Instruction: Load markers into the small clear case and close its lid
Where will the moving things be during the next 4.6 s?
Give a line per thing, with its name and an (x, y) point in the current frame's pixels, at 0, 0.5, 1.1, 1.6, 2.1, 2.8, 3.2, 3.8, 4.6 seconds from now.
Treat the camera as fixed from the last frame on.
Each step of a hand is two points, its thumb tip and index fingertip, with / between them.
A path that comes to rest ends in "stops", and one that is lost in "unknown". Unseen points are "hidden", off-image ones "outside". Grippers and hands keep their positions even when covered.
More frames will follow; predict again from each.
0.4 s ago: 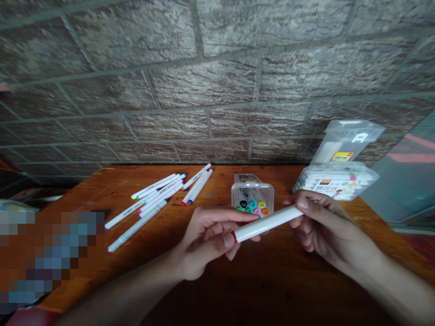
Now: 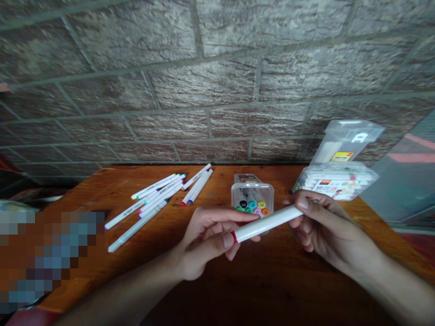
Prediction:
left hand: (239, 238)/(259, 218) (235, 224)/(255, 214) (237, 225)/(254, 215) (250, 226)/(257, 215) (256, 228)/(256, 220) (255, 231)/(251, 225) (251, 227)/(252, 222) (249, 227)/(251, 222) (242, 230)/(258, 213)
right hand: (295, 202)/(294, 209) (296, 200)/(290, 203) (296, 207)/(289, 201) (297, 216)/(292, 208) (296, 227)/(287, 215) (293, 229)/(283, 218) (292, 227)/(282, 217) (291, 223)/(283, 215) (299, 212)/(294, 210)

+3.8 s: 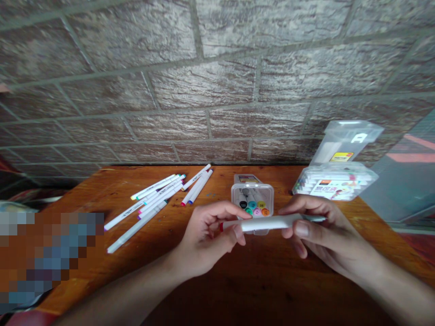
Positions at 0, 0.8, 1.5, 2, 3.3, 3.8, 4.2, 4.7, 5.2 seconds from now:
left hand: (249, 228)/(251, 223) (242, 230)/(258, 214) (240, 227)/(259, 212) (234, 226)/(259, 211) (250, 222)/(256, 213) (256, 231)/(251, 224) (252, 228)/(250, 222) (255, 231)/(252, 224) (257, 236)/(259, 217)
right hand: (291, 224)/(283, 215) (299, 213)/(294, 210) (299, 210)/(297, 209) (297, 206)/(299, 212) (293, 215)/(296, 222) (292, 230)/(293, 234) (292, 228)/(291, 233) (291, 228)/(292, 232) (296, 214)/(298, 220)

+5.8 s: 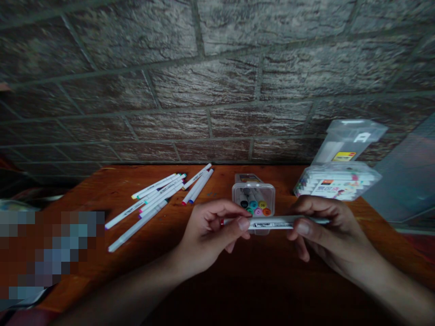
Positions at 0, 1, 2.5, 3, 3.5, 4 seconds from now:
left hand: (254, 221)/(252, 221) (260, 240)/(256, 225) (246, 224)/(258, 211) (242, 226)/(257, 210) stops
right hand: (294, 224)/(294, 230) (294, 221)/(295, 226) (298, 201)/(303, 213) (299, 200)/(304, 212) (299, 201)/(304, 213) (303, 201)/(306, 211)

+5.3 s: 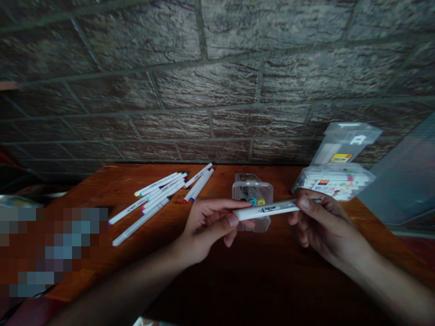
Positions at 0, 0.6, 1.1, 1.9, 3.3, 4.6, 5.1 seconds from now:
left hand: (240, 219)/(251, 203) (239, 211)/(245, 200) (243, 210)/(246, 201) stops
right hand: (297, 200)/(299, 210) (292, 202)/(290, 200) (289, 204)/(288, 203) (285, 206)/(287, 207) (286, 205)/(288, 213) stops

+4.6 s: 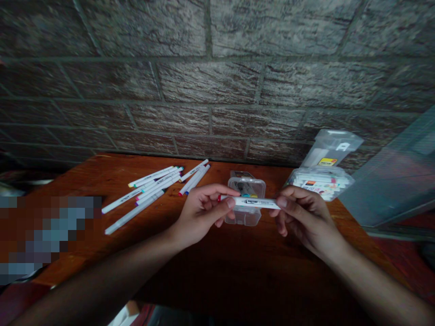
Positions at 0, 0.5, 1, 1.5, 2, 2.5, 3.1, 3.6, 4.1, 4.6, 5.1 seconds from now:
left hand: (238, 201)/(240, 196) (238, 201)/(240, 197) (240, 207)/(241, 197) (241, 210)/(240, 198) (240, 211)/(240, 198) (241, 211)/(241, 198) (241, 210)/(240, 199) stops
right hand: (277, 200)/(279, 207) (277, 200)/(278, 207) (276, 199)/(277, 207) (275, 197)/(277, 206) (276, 198)/(276, 207) (276, 198)/(276, 207) (277, 199)/(277, 207) (276, 206)/(272, 197) stops

